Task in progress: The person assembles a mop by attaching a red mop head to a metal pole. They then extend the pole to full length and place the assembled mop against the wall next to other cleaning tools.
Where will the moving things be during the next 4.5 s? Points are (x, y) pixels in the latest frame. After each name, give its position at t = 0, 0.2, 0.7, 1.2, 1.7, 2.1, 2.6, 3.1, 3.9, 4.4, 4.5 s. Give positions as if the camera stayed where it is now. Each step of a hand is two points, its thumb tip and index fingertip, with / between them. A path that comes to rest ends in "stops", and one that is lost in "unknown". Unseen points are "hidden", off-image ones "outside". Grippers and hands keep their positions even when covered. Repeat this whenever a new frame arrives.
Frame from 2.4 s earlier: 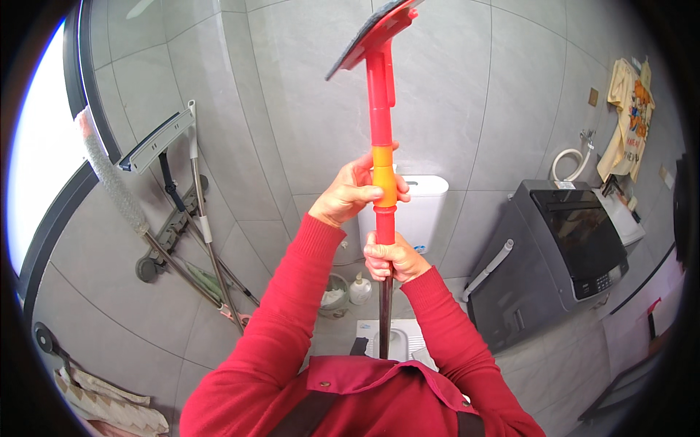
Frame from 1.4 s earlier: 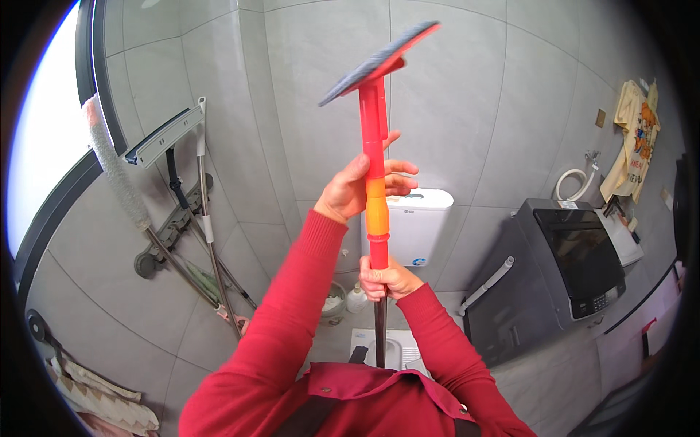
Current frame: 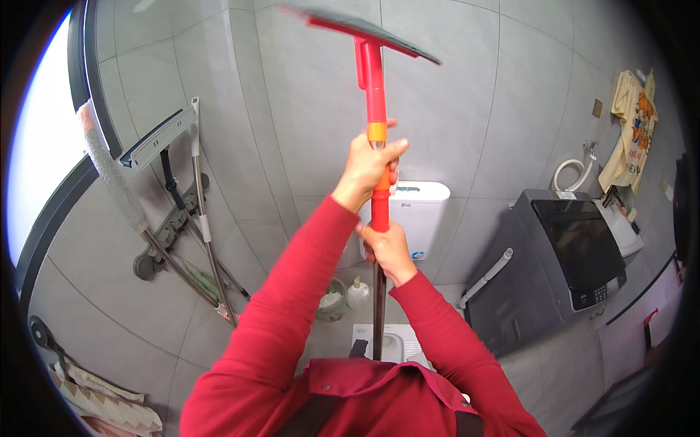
telescopic mop with red head and metal pole: (380, 201) (390, 196) (384, 198) (384, 207) (393, 207) (396, 208) (399, 211) (388, 206) (377, 198) (358, 252) (356, 269)
left hand: (406, 139)/(396, 125) (408, 135)/(391, 118) (412, 160)/(406, 137) (378, 178)/(412, 140) (397, 168)/(411, 141) (415, 167)/(400, 142) (417, 172)/(383, 129) (412, 155)/(399, 147) (377, 94)/(382, 111) outside outside
right hand: (361, 226)/(369, 234) (368, 218)/(379, 227) (362, 226)/(369, 232) (365, 242)/(376, 245) (372, 239)/(384, 245) (372, 226)/(380, 233) (375, 224)/(382, 232) (368, 224)/(376, 230) (358, 236)/(371, 244) (351, 283)/(356, 276) (353, 293)/(357, 283)

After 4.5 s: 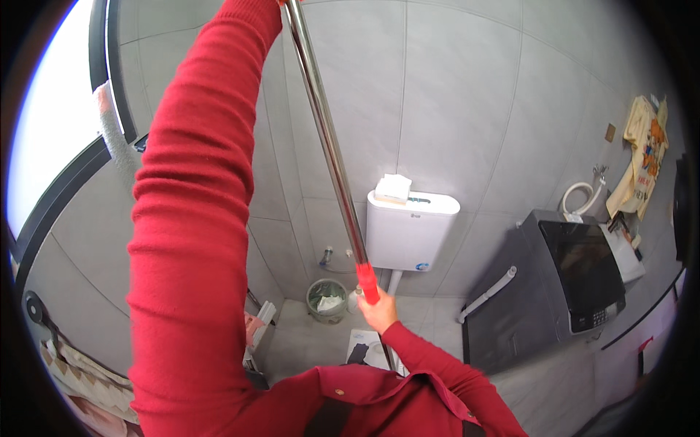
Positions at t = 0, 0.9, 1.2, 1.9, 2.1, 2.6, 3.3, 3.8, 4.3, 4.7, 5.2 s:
telescopic mop with red head and metal pole: (366, 275) (390, 292) (397, 277) (370, 254) (369, 254) (400, 215) (391, 230) (398, 227) (410, 223) (412, 227) (407, 230)
left hand: outside outside (415, 60)/(415, 73) outside outside (411, 59)/(398, 66) (393, 156)/(423, 125) (415, 178)/(423, 157) (432, 177)/(438, 156) (441, 183)/(429, 162) (431, 186)/(419, 159)
right hand: (359, 299)/(364, 289) (395, 235)/(393, 229) (389, 240)/(393, 230) (362, 288)/(372, 286) (361, 289)/(371, 286) (384, 257)/(389, 249) (375, 275)/(375, 268) (380, 274)/(380, 270) (388, 265)/(390, 260) (395, 254)/(397, 251) (389, 253)/(392, 251)

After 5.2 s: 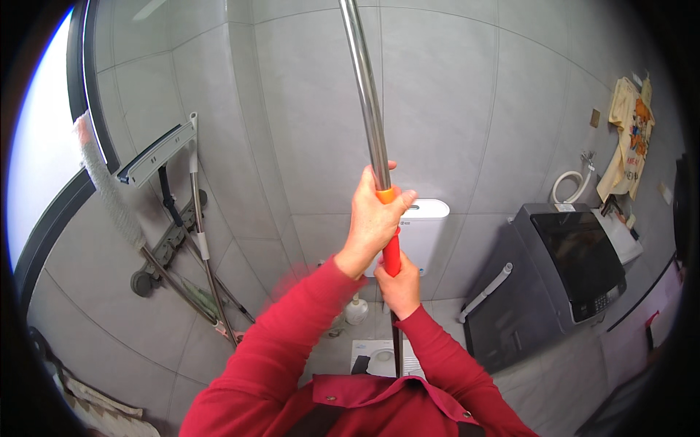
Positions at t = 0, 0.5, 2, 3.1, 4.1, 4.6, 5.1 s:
telescopic mop with red head and metal pole: (392, 243) (390, 249) (396, 244) (386, 246) (389, 253) (401, 254) (381, 236)
left hand: (412, 197)/(397, 168) (411, 203)/(401, 178) (413, 203)/(410, 180) (407, 199)/(407, 186) (416, 205)/(411, 192) (419, 207)/(420, 200) (399, 172)/(394, 177)
right hand: (376, 267)/(379, 264) (375, 269)/(377, 269) (378, 274)/(380, 273) (368, 282)/(370, 278) (371, 288)/(373, 286) (376, 289)/(378, 284) (359, 342)/(362, 345)

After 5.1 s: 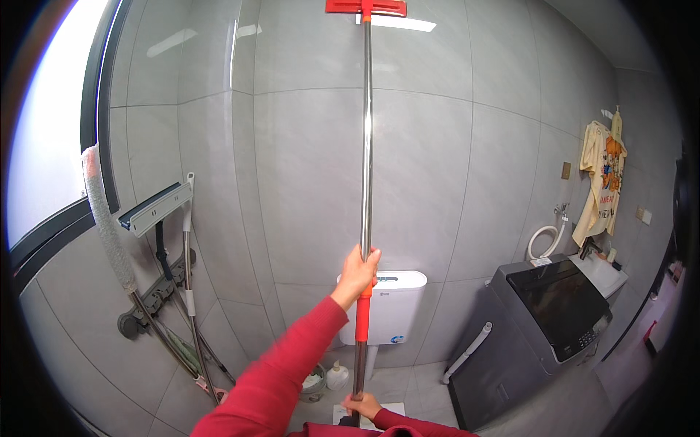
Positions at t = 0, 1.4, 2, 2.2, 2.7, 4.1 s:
telescopic mop with red head and metal pole: (363, 306) (331, 187) (332, 294) (327, 334) (349, 217) (354, 361)
left hand: (379, 249)/(375, 254) (337, 133)/(331, 143) (335, 242)/(331, 249) (331, 285)/(328, 291) (359, 163)/(353, 172) (369, 314)/(369, 317)
right hand: (342, 402)/(346, 405) (336, 351)/(335, 331) (346, 405)/(346, 403) (344, 412)/(342, 412) (351, 356)/(348, 332) (354, 429)/(351, 425)

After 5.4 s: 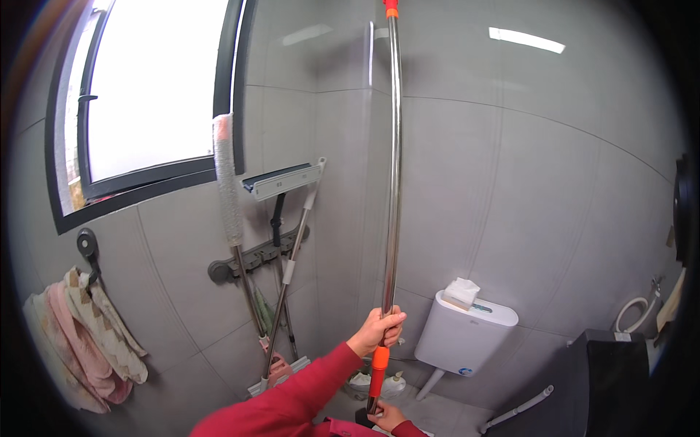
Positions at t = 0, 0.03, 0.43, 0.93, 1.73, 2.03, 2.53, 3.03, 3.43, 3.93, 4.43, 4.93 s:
telescopic mop with red head and metal pole: (378, 373) (375, 373) (367, 376) (380, 396) (403, 428) (401, 429) (395, 423) (391, 419) (392, 416) (396, 410) (400, 414) (396, 417)
left hand: (405, 314)/(394, 324) (400, 313)/(391, 323) (383, 322)/(373, 332) (404, 338)/(397, 345) (463, 378)/(455, 377) (456, 382)/(452, 382) (453, 386)/(440, 387) (441, 377)/(432, 377) (439, 371)/(431, 366) (446, 368)/(438, 361) (448, 372)/(440, 363) (445, 375)/(433, 370)
right hand: (369, 419)/(371, 413) (366, 415)/(370, 408) (359, 409)/(366, 395) (368, 432)/(376, 412) outside/(380, 431) outside/(378, 434) outside/(370, 433) outside/(369, 431) outside/(372, 432) (369, 436)/(373, 427) outside/(377, 430) outside

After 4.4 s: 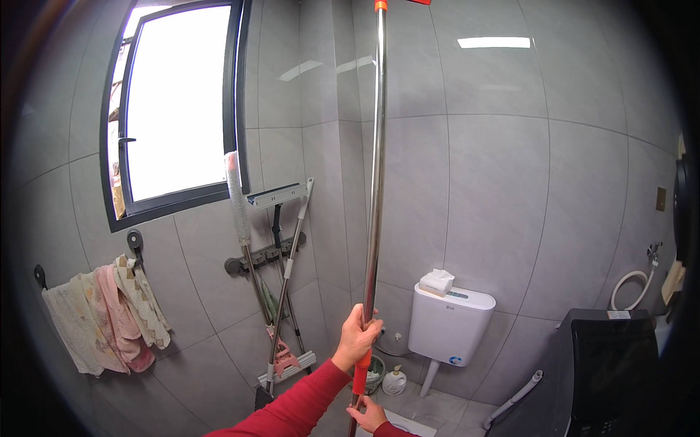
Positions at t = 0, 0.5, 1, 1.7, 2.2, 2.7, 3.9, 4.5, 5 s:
telescopic mop with red head and metal pole: (361, 371) (356, 372) (354, 370) (350, 370) (351, 366) (340, 367) (297, 335) (282, 338) (288, 339)
left hand: (382, 322)/(375, 314) (379, 324)/(369, 319) (373, 324)/(364, 318) (370, 322)/(361, 319) (365, 318)/(359, 316) (357, 324)/(353, 319) (307, 286)/(304, 282) (283, 289)/(281, 287) (290, 292)/(286, 292)
right hand: (349, 408)/(355, 399) (345, 412)/(353, 406) (343, 408)/(348, 401) (340, 412)/(348, 405) (342, 409)/(347, 400) (337, 412)/(345, 403) (337, 426)/(336, 421) (344, 431)/(342, 429) (342, 418)/(343, 414)

